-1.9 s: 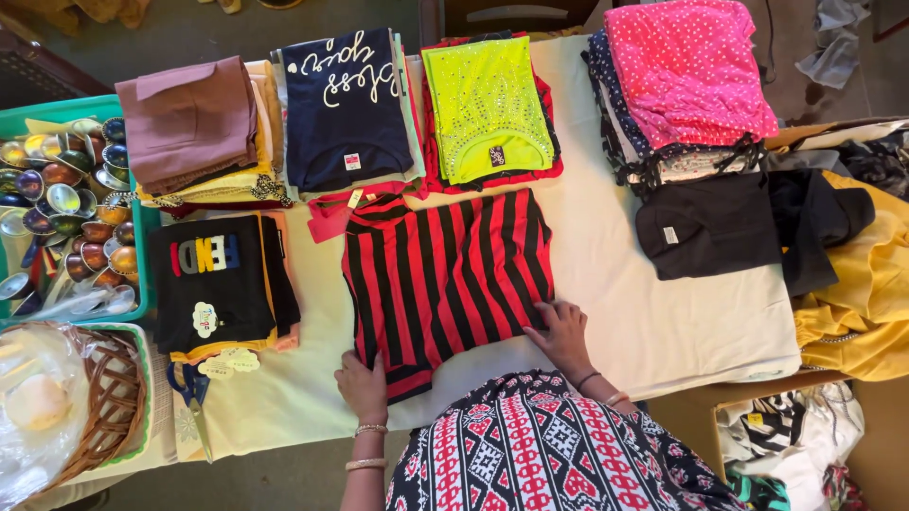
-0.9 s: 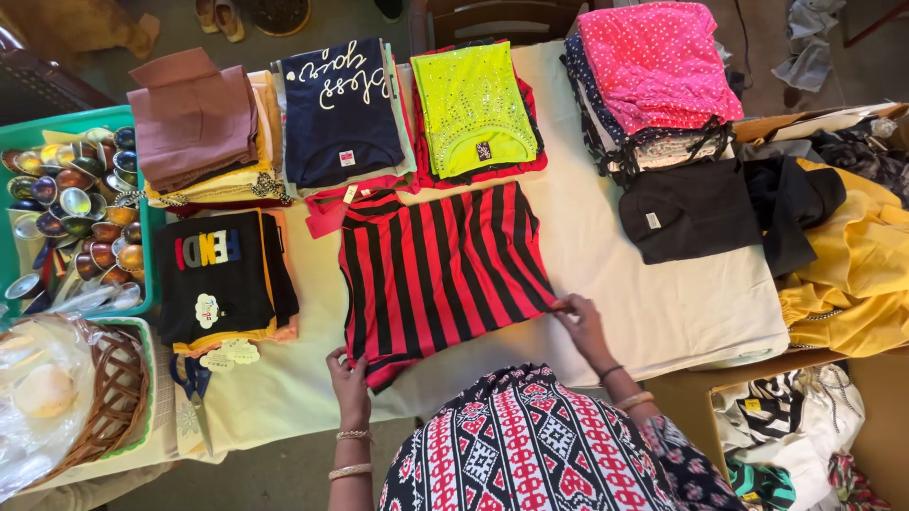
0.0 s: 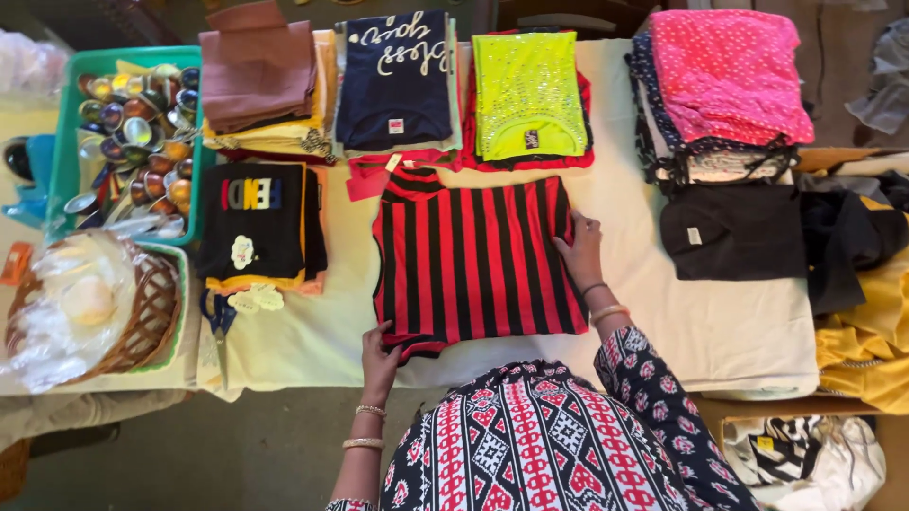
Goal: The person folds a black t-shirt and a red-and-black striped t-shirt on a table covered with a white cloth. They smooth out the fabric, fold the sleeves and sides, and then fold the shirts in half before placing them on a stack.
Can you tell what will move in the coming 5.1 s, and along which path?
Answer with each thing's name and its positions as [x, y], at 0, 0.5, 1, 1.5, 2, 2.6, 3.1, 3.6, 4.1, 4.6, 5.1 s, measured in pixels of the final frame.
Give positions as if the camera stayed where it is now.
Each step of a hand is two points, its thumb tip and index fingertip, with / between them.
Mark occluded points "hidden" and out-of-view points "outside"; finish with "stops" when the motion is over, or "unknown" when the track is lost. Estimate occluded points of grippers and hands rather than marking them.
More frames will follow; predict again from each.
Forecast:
red-and-black striped t-shirt: [476, 264] [479, 258] [479, 257] [480, 259] [482, 260] [482, 263] [481, 245] [484, 251] [480, 247] [485, 225] [487, 227]
left hand: [400, 348]/[390, 321] [379, 315]/[370, 304] [388, 218]/[377, 212] [401, 317]/[381, 299] [395, 360]/[394, 344] [394, 363]/[403, 342] [379, 278]/[375, 264] [394, 309]/[379, 298] [388, 290]/[380, 289] [388, 235]/[393, 217] [401, 229]/[394, 225]
right hand: [561, 233]/[576, 211] [561, 252]/[571, 238] [577, 314]/[579, 303] [583, 340]/[584, 328] [583, 340]/[580, 326] [581, 340]/[580, 331] [576, 256]/[577, 256] [581, 294]/[594, 272] [568, 300]/[567, 284] [585, 249]/[580, 247] [572, 267]/[574, 254]

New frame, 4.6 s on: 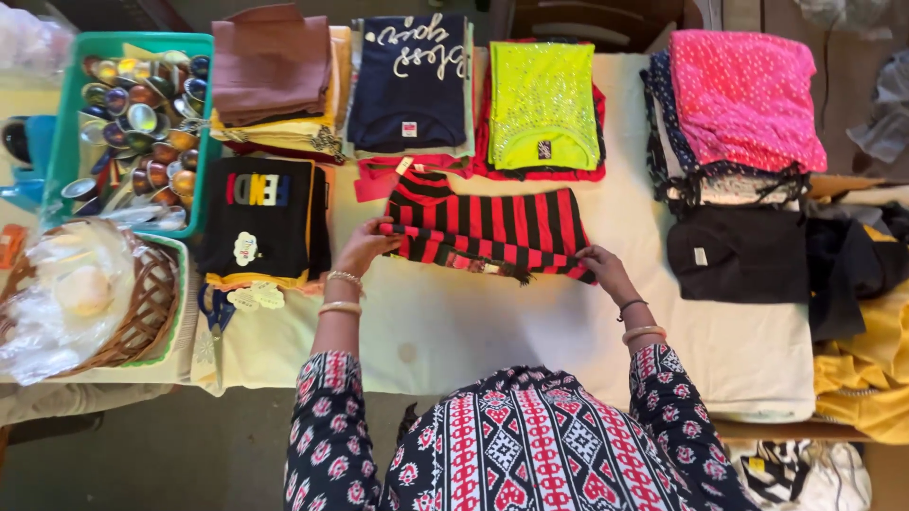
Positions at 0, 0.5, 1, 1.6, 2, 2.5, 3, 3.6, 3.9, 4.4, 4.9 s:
red-and-black striped t-shirt: [486, 230] [488, 232] [487, 231] [481, 253] [479, 253] [482, 247] [482, 249] [488, 253] [495, 261] [490, 270] [486, 280]
left hand: [388, 235]/[393, 217] [401, 230]/[393, 225] [398, 223]/[395, 217] [356, 321]/[373, 310] [395, 275]/[392, 253] [397, 250]/[392, 245] [410, 264]/[410, 252] [406, 317]/[390, 288] [395, 245]/[380, 228] [405, 204]/[399, 200] [383, 267]/[388, 261]
right hand: [584, 258]/[579, 256] [570, 276]/[573, 263] [578, 264]/[577, 261] [596, 318]/[579, 312] [550, 283]/[550, 261] [559, 272]/[562, 266] [552, 274]/[549, 265] [562, 291]/[571, 291] [570, 243]/[583, 224] [558, 221]/[571, 212] [578, 272]/[575, 261]

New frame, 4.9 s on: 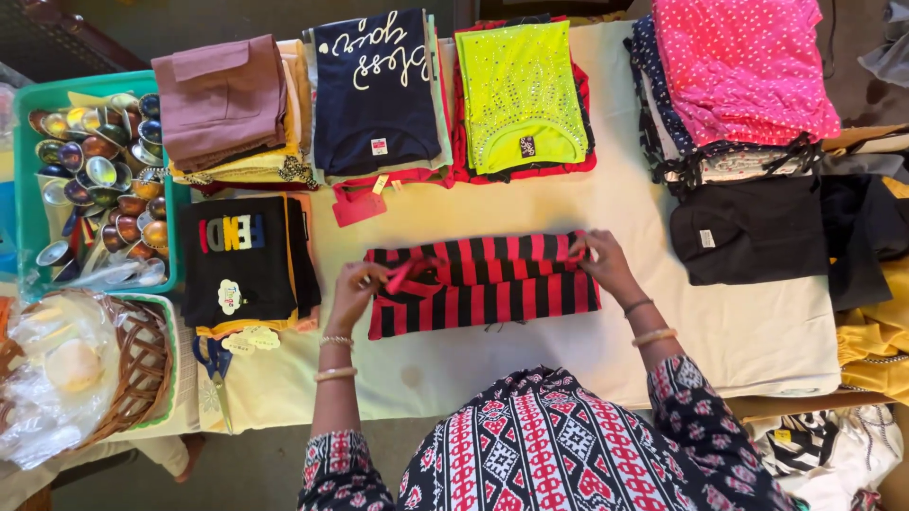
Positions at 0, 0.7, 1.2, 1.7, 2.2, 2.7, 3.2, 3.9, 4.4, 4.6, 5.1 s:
red-and-black striped t-shirt: [484, 282] [480, 280] [486, 281] [483, 281] [491, 274] [482, 273] [482, 271] [433, 276] stops
left hand: [378, 283]/[381, 277] [392, 284]/[392, 274] [380, 252]/[371, 245] [456, 283]/[438, 252] [395, 256]/[386, 248] [443, 275]/[425, 245] [511, 294]/[502, 256] [411, 271]/[400, 255] [406, 293]/[406, 263] [400, 292]/[398, 255] [450, 273]/[428, 243]
right hand: [580, 261]/[575, 251] [576, 253]/[570, 246] [583, 234]/[586, 215] [583, 244]/[591, 231] [574, 242]/[582, 233] [562, 243]/[594, 230] [582, 238]/[593, 227] [432, 262]/[426, 248] [482, 277]/[482, 250] [468, 292]/[467, 254] [459, 280]/[460, 240]

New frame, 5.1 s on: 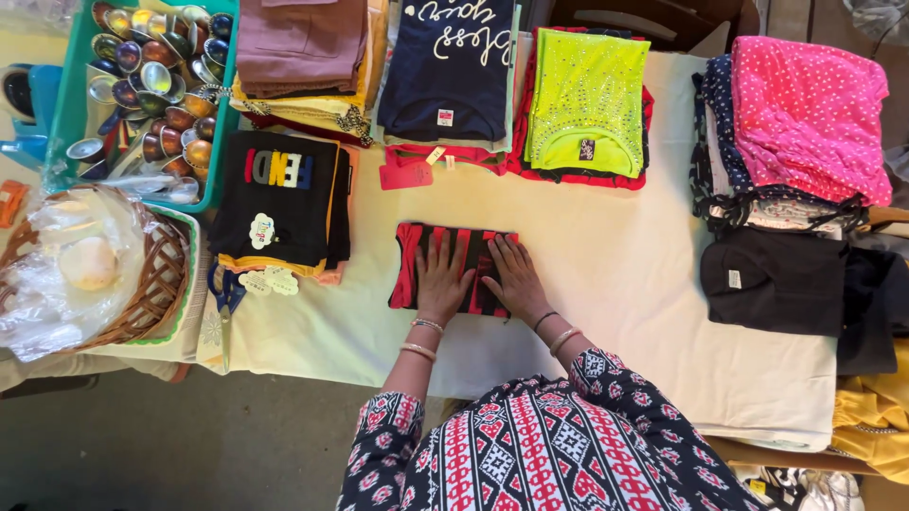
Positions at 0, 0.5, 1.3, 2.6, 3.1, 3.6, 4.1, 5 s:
red-and-black striped t-shirt: [454, 270] [455, 273] [441, 270] [456, 273] [457, 270] [460, 268] [503, 268] [500, 270]
left hand: [474, 270]/[460, 235] [447, 263]/[429, 235] [449, 275]/[446, 244] [397, 301]/[388, 294] [408, 277]/[391, 261] [415, 276]/[405, 269] [433, 310]/[441, 297] [449, 304]/[440, 304]
right hand: [482, 278]/[492, 239] [523, 284]/[509, 263] [482, 279]/[479, 270] [500, 259]/[501, 234] [486, 244]/[495, 220] [487, 250]/[482, 239] [568, 296]/[543, 295] [517, 297]/[526, 286]

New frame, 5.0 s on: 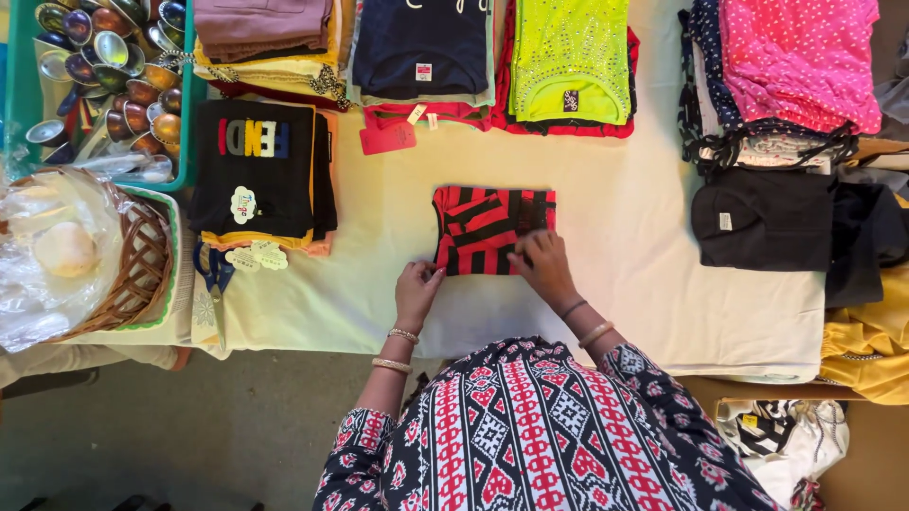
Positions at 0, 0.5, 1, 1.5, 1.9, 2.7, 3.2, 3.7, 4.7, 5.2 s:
red-and-black striped t-shirt: [494, 231] [496, 235] [498, 243] [498, 246] [497, 248] [494, 250] [500, 249] [499, 251] [474, 232] [426, 226]
left hand: [443, 270]/[434, 270] [440, 275]/[433, 273] [440, 276]/[439, 274] [476, 294]/[479, 283] [487, 299]/[493, 289] [519, 309]/[519, 306] [487, 306]/[489, 294] [447, 264]/[447, 256] [460, 232]/[473, 212] [382, 230]/[414, 208]
right hand: [513, 258]/[522, 247] [552, 283]/[553, 275] [551, 293]/[544, 280] [519, 283]/[521, 264] [529, 269]/[532, 264] [539, 257]/[529, 239] [539, 282]/[536, 265] [502, 265]/[506, 231] [480, 240]/[488, 204] [526, 206]/[499, 205]

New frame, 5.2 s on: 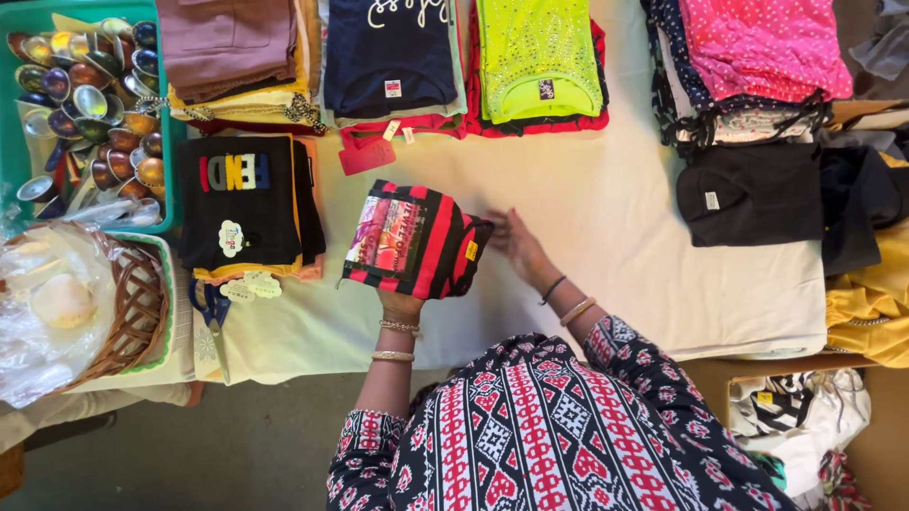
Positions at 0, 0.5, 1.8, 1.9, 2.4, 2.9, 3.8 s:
red-and-black striped t-shirt: [416, 241] [413, 244] [308, 230] [268, 202] [256, 182] [230, 207] [230, 198]
left hand: [374, 249]/[403, 225] [369, 253]/[396, 226] [282, 262]/[252, 218] [241, 239]/[207, 192] [225, 211]/[197, 180] [273, 139]/[225, 118] [394, 204]/[375, 182]
right hand: [512, 211]/[486, 212] [496, 222]/[454, 221] [339, 216]/[329, 185] [303, 194]/[294, 161] [288, 215]/[296, 161] [410, 247]/[394, 230] [431, 254]/[415, 232]

